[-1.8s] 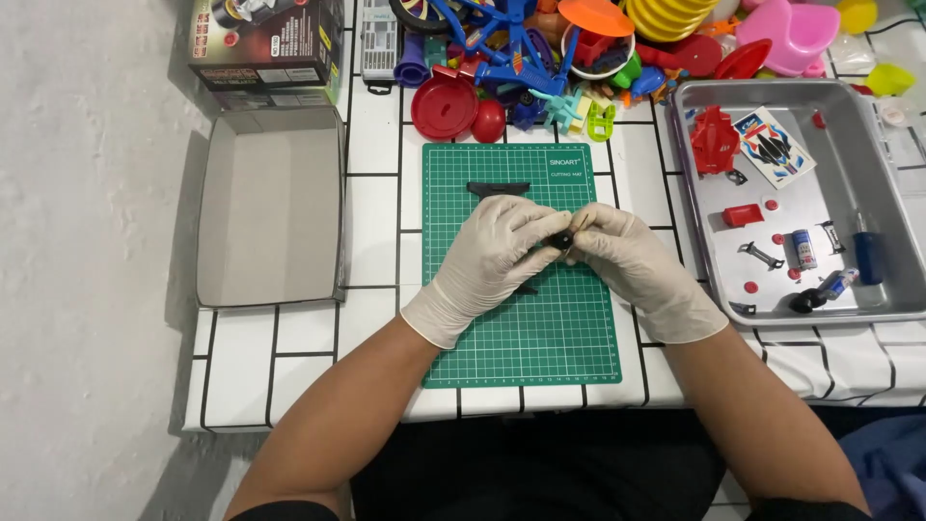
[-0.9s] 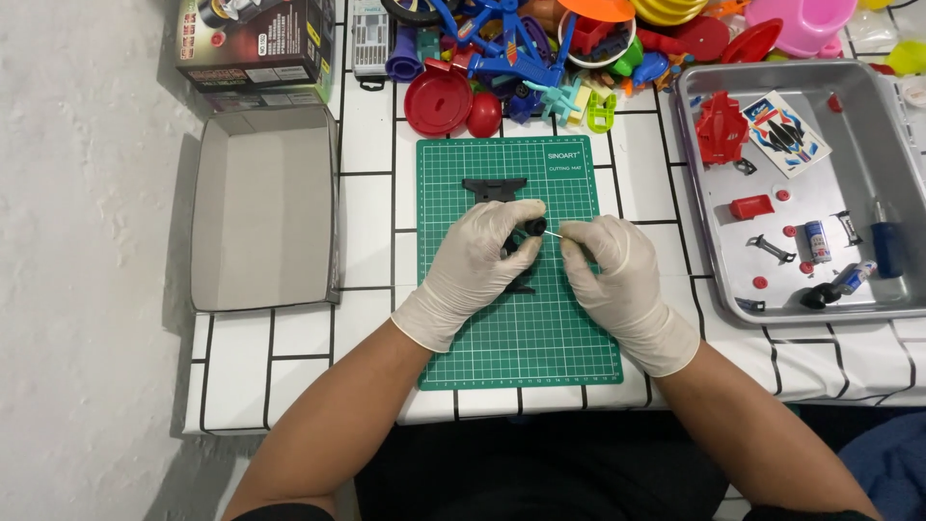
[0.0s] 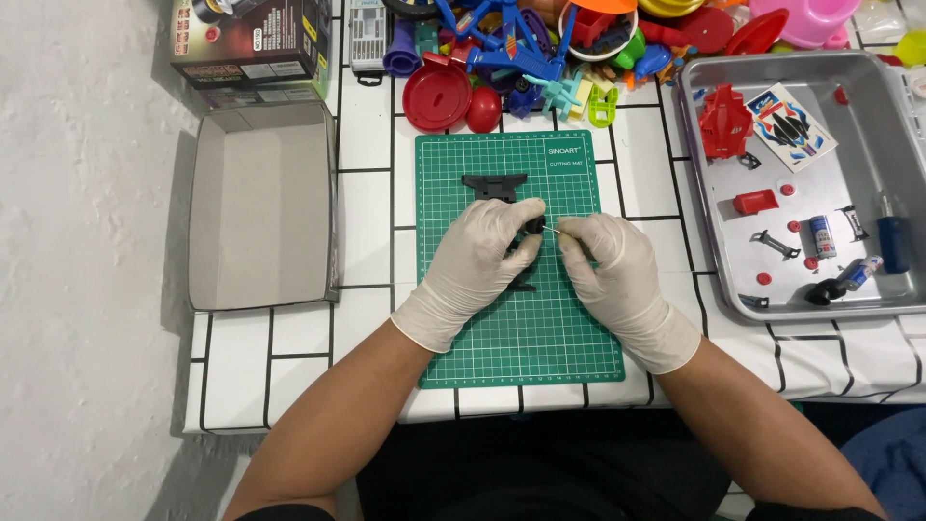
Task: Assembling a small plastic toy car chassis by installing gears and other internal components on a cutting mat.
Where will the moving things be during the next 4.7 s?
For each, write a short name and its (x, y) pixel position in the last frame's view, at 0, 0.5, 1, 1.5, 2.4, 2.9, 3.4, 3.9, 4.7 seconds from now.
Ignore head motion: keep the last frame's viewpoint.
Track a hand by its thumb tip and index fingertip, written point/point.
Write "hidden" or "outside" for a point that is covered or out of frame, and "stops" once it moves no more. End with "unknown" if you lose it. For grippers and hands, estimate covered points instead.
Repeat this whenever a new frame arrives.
small black wheel: (534, 224) (535, 228) (535, 239) (536, 237) (515, 207) (543, 231) (571, 203) (576, 181) (588, 188)
thin metal axle: (551, 229) (548, 233) (545, 240) hidden hidden (573, 228) (558, 205) (544, 185) (555, 183)
left hand: (538, 235)/(544, 208) (533, 236)/(544, 207) (541, 253)/(525, 235) (536, 239)/(525, 234) (525, 218)/(529, 185) (553, 256)/(543, 218) (488, 212)/(467, 170) (491, 215)/(480, 161) (496, 193)/(479, 141)
right hand: (562, 234)/(554, 229) (559, 239)/(554, 233) (554, 250)/(548, 246) (552, 247)/(542, 240) (559, 233)/(561, 199) (545, 244)/(550, 210) (552, 218)/(565, 190) (563, 189)/(569, 164) (573, 194)/(587, 176)

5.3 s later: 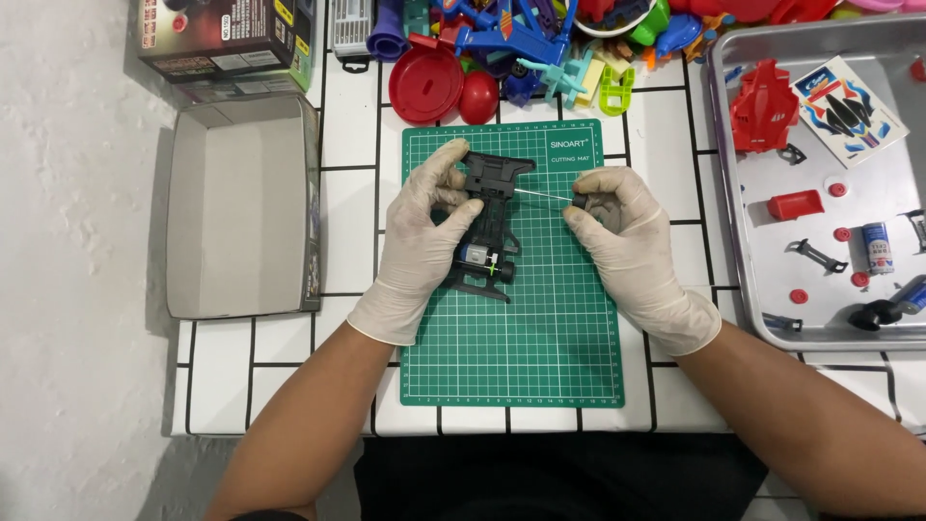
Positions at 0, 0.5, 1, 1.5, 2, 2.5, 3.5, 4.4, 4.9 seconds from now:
black toy car chassis: (489, 226) (490, 227) (490, 228) (495, 236) (499, 236) (493, 239) (493, 240) (493, 240) (506, 245)
small black wheel: (580, 201) (569, 196) (561, 200) (548, 201) (549, 205) (549, 204) (550, 209) stops
left hand: (480, 201)/(459, 144) (483, 205)/(457, 150) (473, 204)/(456, 159) (484, 211)/(465, 174) (487, 213)/(470, 174) (488, 216)/(468, 175) (491, 218)/(477, 187) (490, 219)/(477, 184) (497, 230)/(483, 193)
right hand: (562, 207)/(578, 187) (560, 203)/(575, 178) (550, 209)/(563, 183) (541, 216)/(557, 181) (541, 216)/(551, 184) (552, 216)/(558, 187) (548, 219)/(558, 191) (551, 217)/(557, 194) (557, 215)/(553, 198)

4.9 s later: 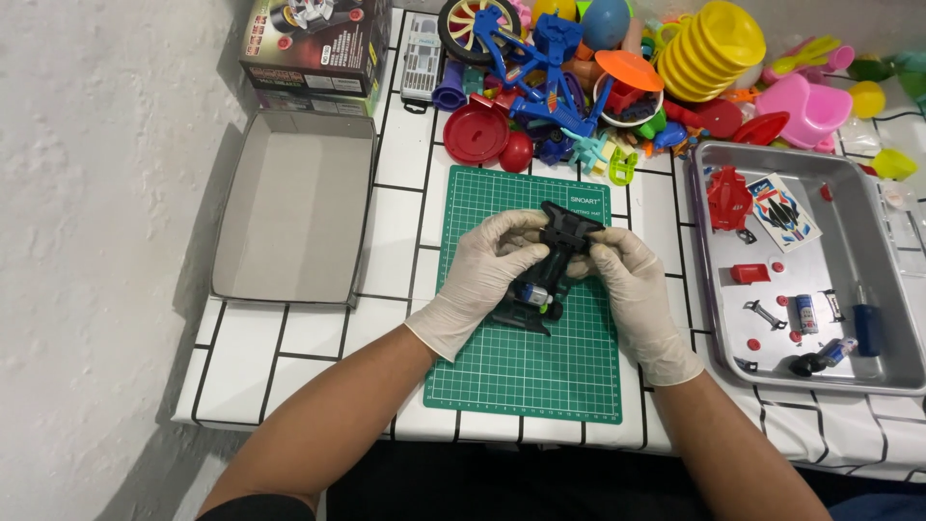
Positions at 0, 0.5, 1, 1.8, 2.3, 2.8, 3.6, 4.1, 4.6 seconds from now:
black toy car chassis: (550, 266) (554, 269) (563, 267) (532, 281) (547, 234) (537, 218) (541, 216) (543, 220) (531, 213)
small black wheel: (589, 245) (590, 240) (584, 226) hidden hidden hidden hidden hidden hidden
left hand: (553, 249)/(543, 218) (556, 253)/(543, 224) (561, 259)/(546, 227) (522, 237)/(559, 258) (526, 242)/(554, 202) (520, 260)/(538, 188) (521, 260)/(540, 194) (526, 262)/(548, 191) (521, 256)/(532, 183)
right hand: (593, 247)/(588, 234) (592, 248)/(587, 233) (565, 257)/(585, 222) (543, 257)/(528, 256) (613, 231)/(563, 214) (534, 270)/(543, 237) (526, 268)/(531, 239) (525, 270)/(527, 245) (566, 261)/(559, 241)

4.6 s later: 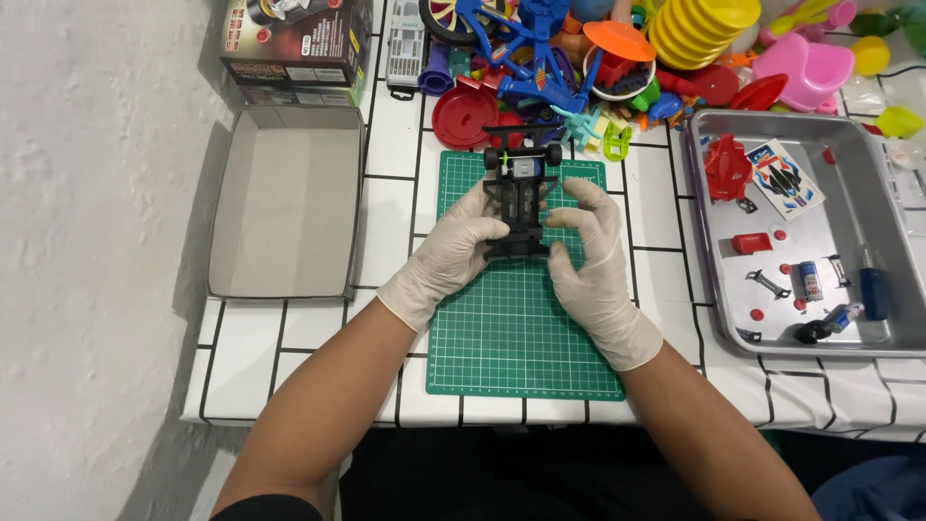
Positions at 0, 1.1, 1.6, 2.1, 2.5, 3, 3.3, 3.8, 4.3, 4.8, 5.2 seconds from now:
black toy car chassis: (519, 195) (532, 210) (530, 209) (526, 207) (530, 207) (534, 211) (536, 211) stops
small black wheel: (806, 334) (810, 332) (747, 272) (596, 239) (578, 247) (567, 248) (568, 249) (566, 252) stops
left hand: (511, 240)/(520, 164) (531, 218)/(541, 187) (535, 220)/(538, 190) (541, 220)/(534, 183) (550, 229)/(538, 181) (554, 230)/(543, 176) (556, 229)/(546, 176) (554, 231)/(546, 182) (558, 219)/(551, 173) stops
right hand: (558, 243)/(548, 222) (824, 327)/(829, 325) (755, 278)/(755, 259) (601, 246)/(600, 231) (579, 256)/(579, 231) (571, 256)/(567, 232) (572, 260)/(568, 236) (570, 261)/(568, 238) (567, 263)/(567, 242) stops

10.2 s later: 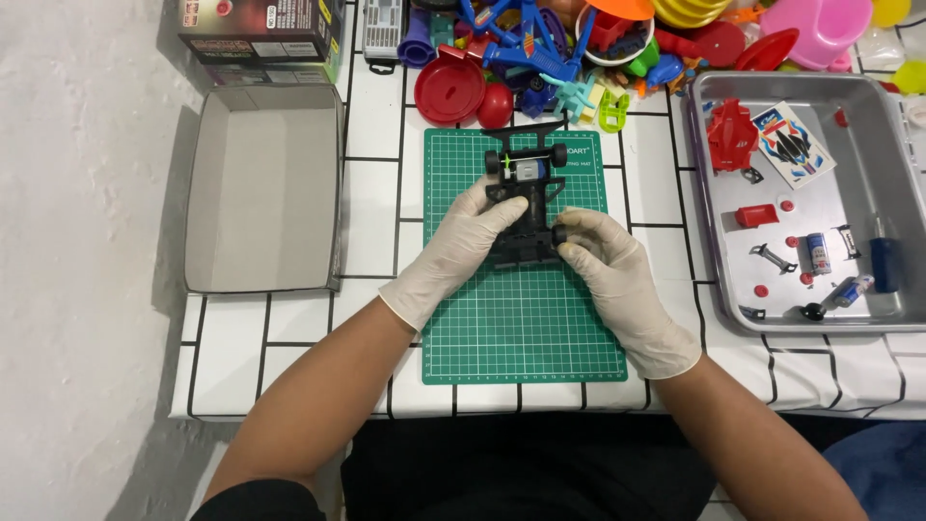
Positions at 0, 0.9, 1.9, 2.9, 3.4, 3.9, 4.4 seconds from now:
black toy car chassis: (525, 197) (517, 201) (543, 207) (537, 211) (530, 199) stops
small black wheel: (560, 236) (553, 241) (580, 228) (581, 239) (576, 227) (558, 247) (557, 244)
left hand: (538, 202)/(536, 173) (523, 200)/(524, 180) (552, 226)/(535, 192) (543, 223)/(526, 196) (533, 202)/(513, 171) (535, 204)/(525, 174) (527, 195)/(530, 176)
right hand: (556, 244)/(560, 214) (583, 249)/(576, 212) (524, 267)/(593, 184) (534, 261)/(591, 191) (552, 252)/(592, 188) (562, 240)/(547, 240) (546, 252)/(549, 227)

